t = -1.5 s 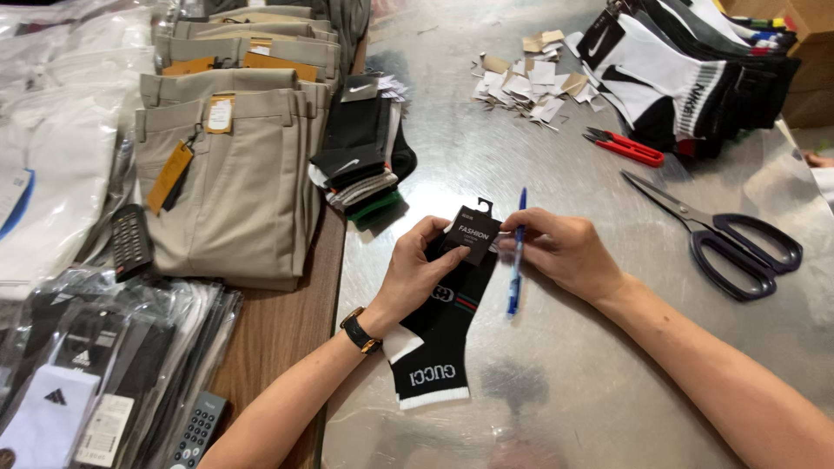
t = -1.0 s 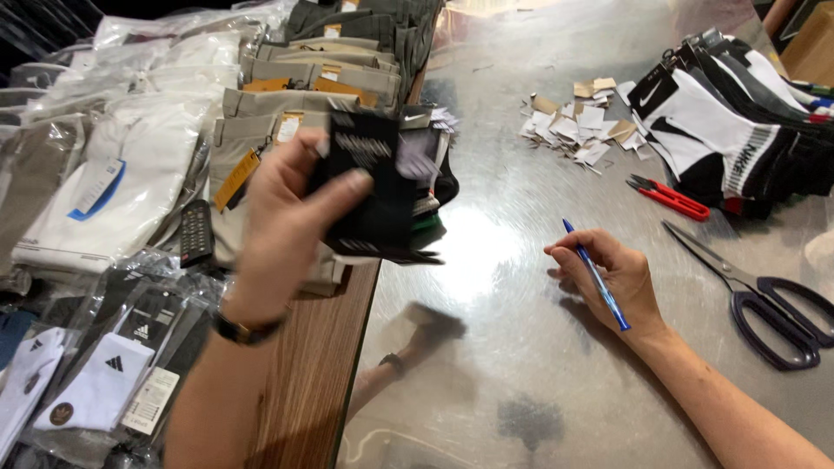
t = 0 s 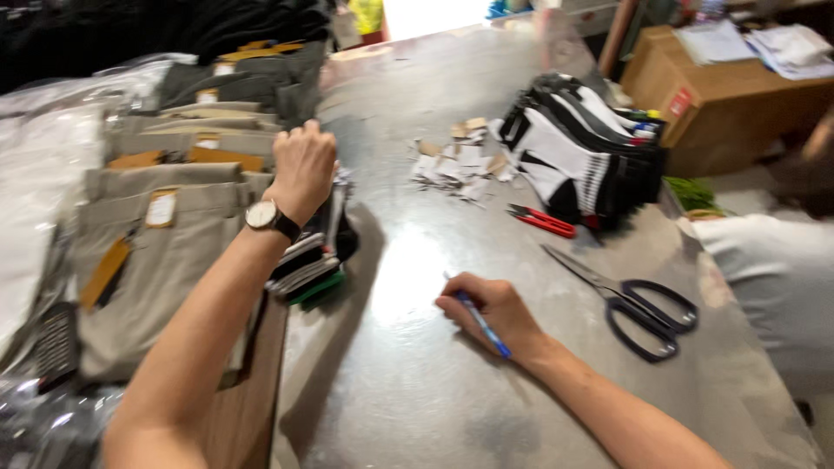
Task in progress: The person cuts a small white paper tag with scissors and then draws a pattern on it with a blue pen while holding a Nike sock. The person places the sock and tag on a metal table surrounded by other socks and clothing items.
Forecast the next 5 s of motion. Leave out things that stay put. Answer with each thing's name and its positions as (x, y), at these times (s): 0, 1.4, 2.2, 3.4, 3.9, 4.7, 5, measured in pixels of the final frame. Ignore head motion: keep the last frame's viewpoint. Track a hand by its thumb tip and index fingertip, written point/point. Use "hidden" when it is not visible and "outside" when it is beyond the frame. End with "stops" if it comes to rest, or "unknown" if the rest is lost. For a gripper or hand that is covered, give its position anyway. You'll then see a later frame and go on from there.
blue pen: (478, 319) (512, 281) (505, 277) (499, 278) (497, 261) stops
white Nike socks: (554, 159) (426, 144) (392, 413) (386, 407) stops
white paper piece: hidden hidden hidden (447, 241) (449, 258) (447, 261) (447, 267)
left hand: (334, 158)/(322, 154) (411, 75)/(439, 59) (428, 428)/(448, 343) (446, 247)/(451, 234) (434, 278)/(437, 254) (429, 287)/(426, 254) (432, 286)/(433, 264)
right hand: (440, 301)/(444, 299) (495, 261)/(477, 282) (481, 256)/(468, 275) (491, 228)/(479, 228) (460, 273)/(461, 261) (441, 289)/(436, 261) (442, 288)/(438, 268)

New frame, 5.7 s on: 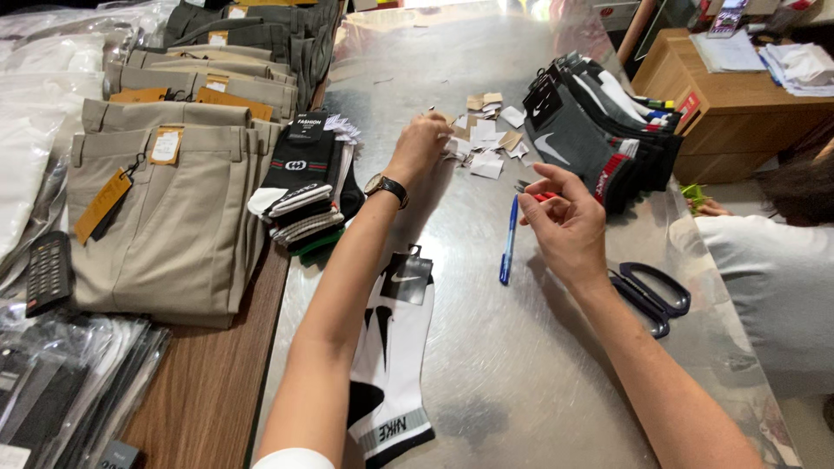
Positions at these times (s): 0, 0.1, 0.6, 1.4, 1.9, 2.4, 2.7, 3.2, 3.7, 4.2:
small folded white paper tag: hidden hidden (456, 138) (443, 245) (443, 250) (442, 247) (445, 246) (443, 248) (431, 241) (432, 252)
large dark-handled scissors: (629, 287) (629, 287) (629, 287) (629, 287) (629, 287) (629, 287) (629, 287) (629, 287) (629, 287) (611, 267)
left hand: (453, 134)/(458, 130) (454, 142)/(457, 140) (453, 136)/(456, 133) (433, 255)/(438, 241) (433, 254)/(436, 244) (430, 250)/(433, 243) (432, 253)/(440, 246) (432, 256)/(437, 251) (419, 237)/(427, 235) (429, 248)/(436, 252)
right hand: (521, 197)/(532, 166) (520, 197)/(532, 167) (518, 198)/(529, 165) (452, 259)/(450, 233) (451, 254)/(447, 243) (447, 260)/(448, 236) (453, 251)/(451, 237) (458, 250)/(454, 242) (443, 247)/(442, 242) (590, 294)/(604, 267)

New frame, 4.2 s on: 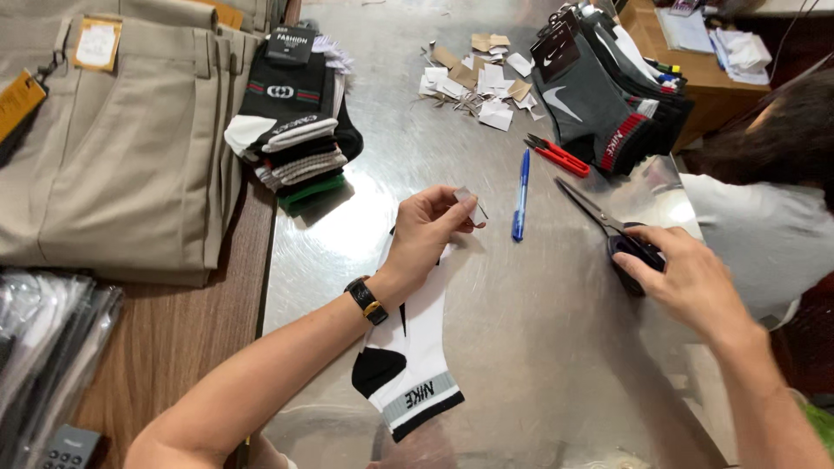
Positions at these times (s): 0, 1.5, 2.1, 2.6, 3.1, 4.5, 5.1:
small folded white paper tag: (470, 206) (458, 161) (466, 164) (469, 165) (470, 169) (477, 188) (485, 191)
large dark-handled scissors: (615, 232) (506, 241) (504, 244) (508, 244) (509, 244) (507, 252) (506, 251)
left hand: (470, 201)/(474, 206) (452, 164)/(451, 149) (460, 166)/(457, 153) (461, 170)/(462, 157) (463, 171)/(462, 159) (466, 186)/(459, 192) (470, 193)/(459, 201)
right hand: (620, 255)/(629, 230) (498, 268)/(475, 238) (491, 265)/(476, 247) (494, 268)/(477, 245) (491, 267)/(484, 256) (519, 263)/(480, 245) (509, 263)/(481, 253)

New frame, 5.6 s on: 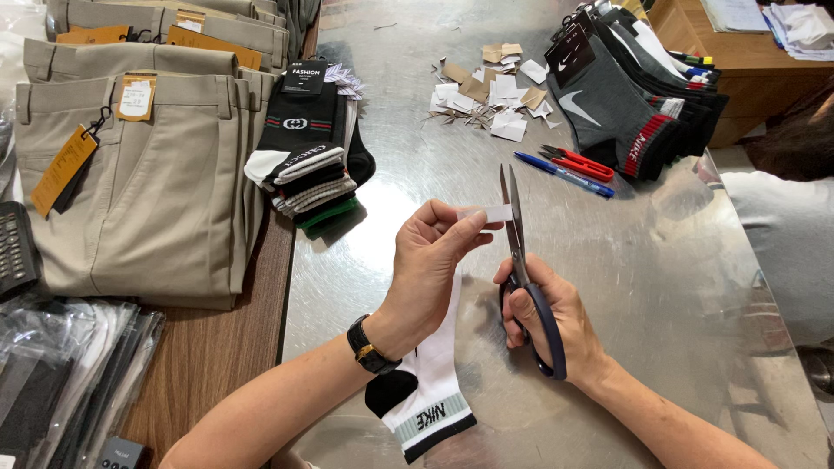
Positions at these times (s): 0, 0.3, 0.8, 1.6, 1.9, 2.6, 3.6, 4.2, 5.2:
small folded white paper tag: (489, 214) (478, 214) (489, 214) (492, 224) (492, 224) (493, 220) (493, 223) (490, 221) (478, 231)
large dark-handled scissors: (523, 271) (545, 259) (534, 269) (532, 272) (533, 273) (543, 264) (526, 278) (528, 278) (542, 276)
left hand: (475, 217)/(469, 220) (474, 211)/(473, 207) (484, 221)/(489, 222) (491, 230)/(495, 233) (489, 229)/(494, 234) (482, 220)/(491, 213) (485, 224)/(489, 220) (484, 224)/(487, 221) (475, 224)/(479, 222)
right hand: (514, 292)/(496, 283) (548, 281)/(509, 259) (529, 292)/(504, 271) (525, 299)/(516, 282) (528, 294)/(516, 287) (546, 290)/(507, 266) (519, 305)/(500, 285) (523, 305)/(503, 291) (531, 302)/(524, 287)

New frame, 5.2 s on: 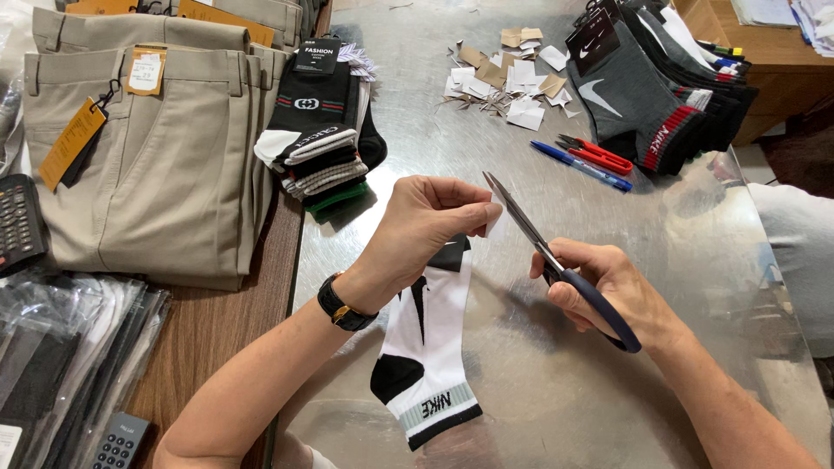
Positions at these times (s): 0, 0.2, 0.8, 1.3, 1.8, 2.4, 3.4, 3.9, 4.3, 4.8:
small folded white paper tag: (494, 216) (494, 215) (499, 208) (551, 250) (514, 212) (506, 202) (505, 204) (501, 204) (539, 249) (530, 247)
large dark-handled scissors: (558, 264) (559, 264) (596, 226) (612, 210) (564, 250) (539, 270) (544, 272) (543, 270) (614, 228) (600, 226)
left hand: (491, 208)/(495, 206) (491, 208)/(495, 205) (488, 208)/(489, 203) (530, 268)/(546, 260) (507, 220)/(508, 209) (500, 212)/(498, 198) (499, 215)/(500, 198) (495, 213)/(498, 200) (525, 250)/(544, 239) (526, 251)/(525, 244)
right hand: (546, 291)/(538, 276) (547, 289)/(540, 276) (611, 236)/(558, 229) (565, 245)/(578, 216) (570, 275)/(528, 251) (528, 296)/(510, 273) (526, 297)/(518, 288) (523, 290)/(525, 295) (554, 252)/(567, 220) (551, 247)/(564, 225)

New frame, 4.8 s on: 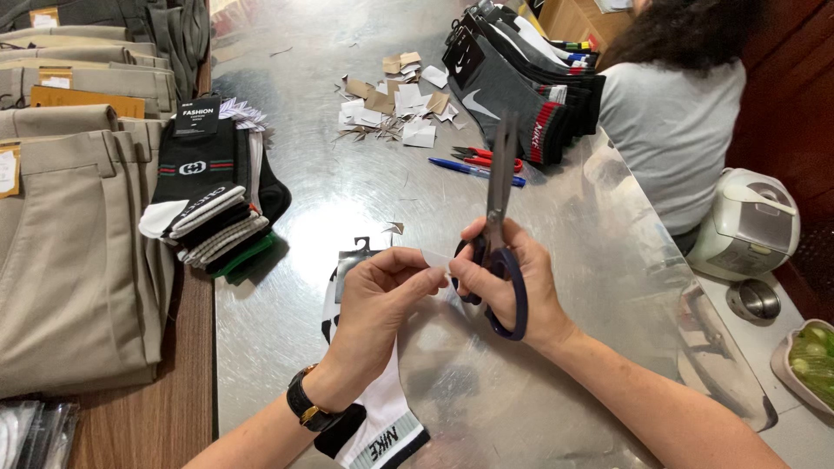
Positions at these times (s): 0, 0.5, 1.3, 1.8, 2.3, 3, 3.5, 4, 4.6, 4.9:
small folded white paper tag: (438, 268) (416, 246) (397, 236) (398, 239) (395, 240) (395, 236) (389, 235) (376, 223) (351, 256) (356, 253)
large dark-handled scissors: (495, 234) (473, 264) (448, 294) (448, 293) (448, 294) (453, 290) (457, 288) (465, 268) (461, 210) (497, 244)
left hand: (434, 273)/(433, 266) (406, 253)/(408, 250) (387, 243)/(390, 243) (386, 247)/(389, 246) (388, 248)/(388, 248) (386, 245)/(388, 244) (382, 240)/(388, 239) (374, 232)/(375, 232) (349, 259)/(350, 261) (356, 260)/(350, 262)
right hand: (457, 264)/(465, 240) (464, 298)/(444, 263) (443, 337)/(424, 293) (440, 335)/(426, 299) (438, 334)/(427, 297) (445, 330)/(437, 302) (449, 325)/(447, 304) (447, 293)/(455, 286) (443, 222)/(454, 181) (505, 265)/(506, 228)

